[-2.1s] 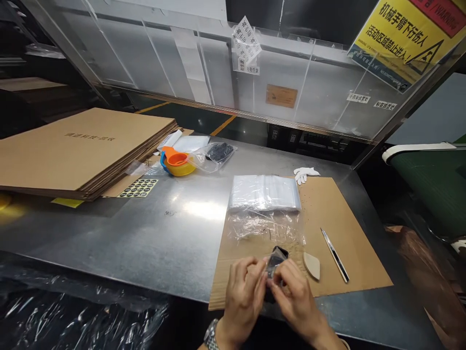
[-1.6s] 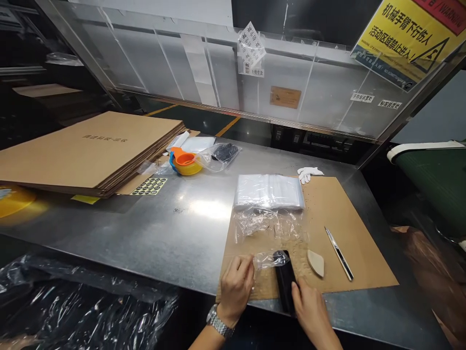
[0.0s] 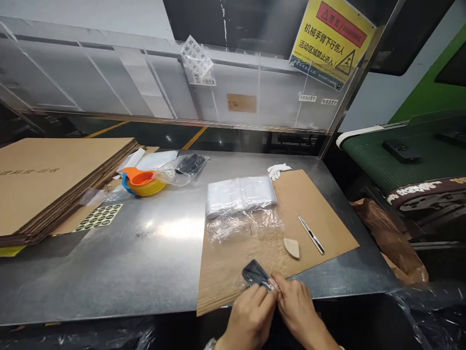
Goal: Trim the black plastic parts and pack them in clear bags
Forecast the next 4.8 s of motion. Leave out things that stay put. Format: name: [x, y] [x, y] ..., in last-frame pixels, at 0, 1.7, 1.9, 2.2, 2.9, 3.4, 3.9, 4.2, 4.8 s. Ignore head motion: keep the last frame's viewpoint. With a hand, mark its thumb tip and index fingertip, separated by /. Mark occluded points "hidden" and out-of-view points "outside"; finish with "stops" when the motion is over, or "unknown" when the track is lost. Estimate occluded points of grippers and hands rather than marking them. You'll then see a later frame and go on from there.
black plastic housing: [401, 150] [401, 150] [401, 150] [395, 147] [251, 270] [252, 299] [252, 292] [251, 287] [256, 307]
beige wedge-shaped polishing pad: [292, 248] [292, 248] [292, 248] [292, 248] [287, 243] [264, 280] [258, 289] [264, 275] [251, 276]

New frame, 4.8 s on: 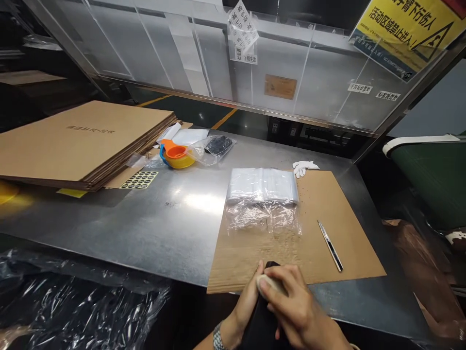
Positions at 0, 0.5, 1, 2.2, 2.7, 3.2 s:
black plastic housing: [264, 309] [264, 303] [263, 285] [274, 309] [273, 320] [270, 321]
beige wedge-shaped polishing pad: [268, 285] [268, 296] [265, 320] [304, 247] stops
utility knife: [330, 246] [330, 246] [330, 246] [318, 263] [308, 287] [306, 290]
left hand: [261, 260]/[281, 303] [263, 257]/[276, 253] [252, 251]/[265, 256] [264, 278]/[284, 287] [267, 291]/[285, 296] [266, 285]/[280, 297]
right hand: [283, 299]/[263, 277] [272, 312]/[257, 291] [268, 332]/[259, 318] [304, 264]/[301, 258] [286, 297]/[288, 302] [285, 295]/[284, 296]

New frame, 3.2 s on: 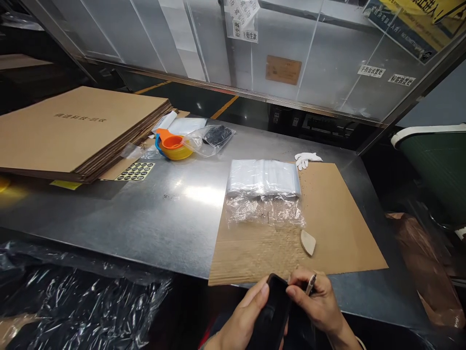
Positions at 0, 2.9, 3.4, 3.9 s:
black plastic housing: [272, 313] [218, 272] [220, 272] [232, 264]
utility knife: [310, 286] hidden hidden [278, 289]
left hand: [268, 281]/[282, 292] [190, 278]/[205, 247] [196, 277]/[206, 249] [209, 250]/[238, 245]

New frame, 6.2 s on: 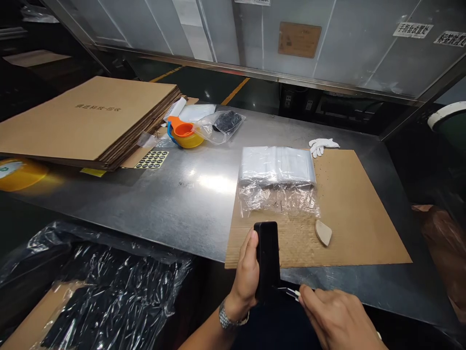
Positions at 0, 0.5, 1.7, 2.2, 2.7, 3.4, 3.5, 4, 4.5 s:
black plastic housing: [265, 258] [267, 258] [289, 289] [284, 280] [285, 289] [288, 303] [288, 302] [298, 258] [285, 281]
utility knife: [298, 295] [303, 310] [305, 253] [313, 260] [314, 261] [312, 266] [317, 264] [349, 293] [311, 282]
right hand: [306, 298]/[307, 307] [299, 299]/[300, 325] [295, 255]/[291, 246] [295, 264]/[298, 246] [297, 262]/[296, 251] [300, 266]/[300, 273] [302, 262]/[301, 271] [322, 285]/[320, 271] [316, 288]/[301, 267]

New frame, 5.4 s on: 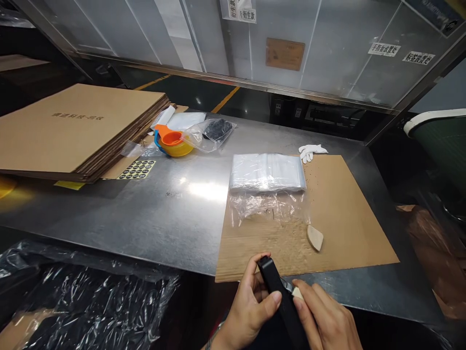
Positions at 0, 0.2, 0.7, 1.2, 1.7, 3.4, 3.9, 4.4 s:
black plastic housing: [279, 297] [280, 296] [281, 297] [283, 299] [283, 298] [278, 254] [265, 245] [265, 265]
utility knife: [298, 294] [297, 293] [298, 290] [297, 289] [302, 277] [338, 234] [353, 244] [353, 244]
left hand: [280, 293]/[270, 257] [280, 294]/[269, 258] [279, 293]/[269, 258] [284, 296]/[272, 261] [281, 292]/[274, 260] [265, 249]/[265, 252] [276, 254]/[275, 268] [270, 218]/[272, 201]
right hand: [299, 303]/[290, 284] [300, 297]/[291, 283] [300, 297]/[290, 278] [298, 298]/[290, 279] [301, 280]/[293, 285] [338, 237]/[336, 233] [310, 230]/[305, 227] [290, 203]/[285, 194]

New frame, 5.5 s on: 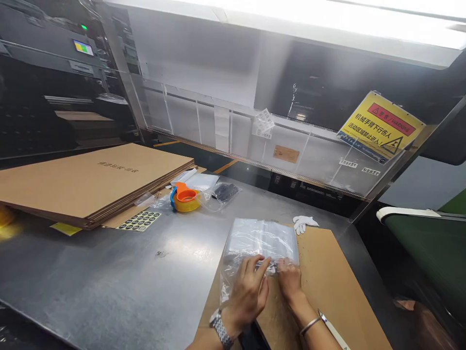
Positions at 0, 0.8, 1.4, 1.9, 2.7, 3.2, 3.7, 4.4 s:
small clear plastic bag: hidden hidden [281, 280] [289, 288] [297, 317] [279, 341] outside outside
left hand: [262, 282]/[273, 266] [272, 288]/[272, 291] [264, 266]/[269, 266] [257, 264]/[263, 265] [253, 301]/[262, 289] [273, 340]/[274, 322] outside/[265, 349] outside

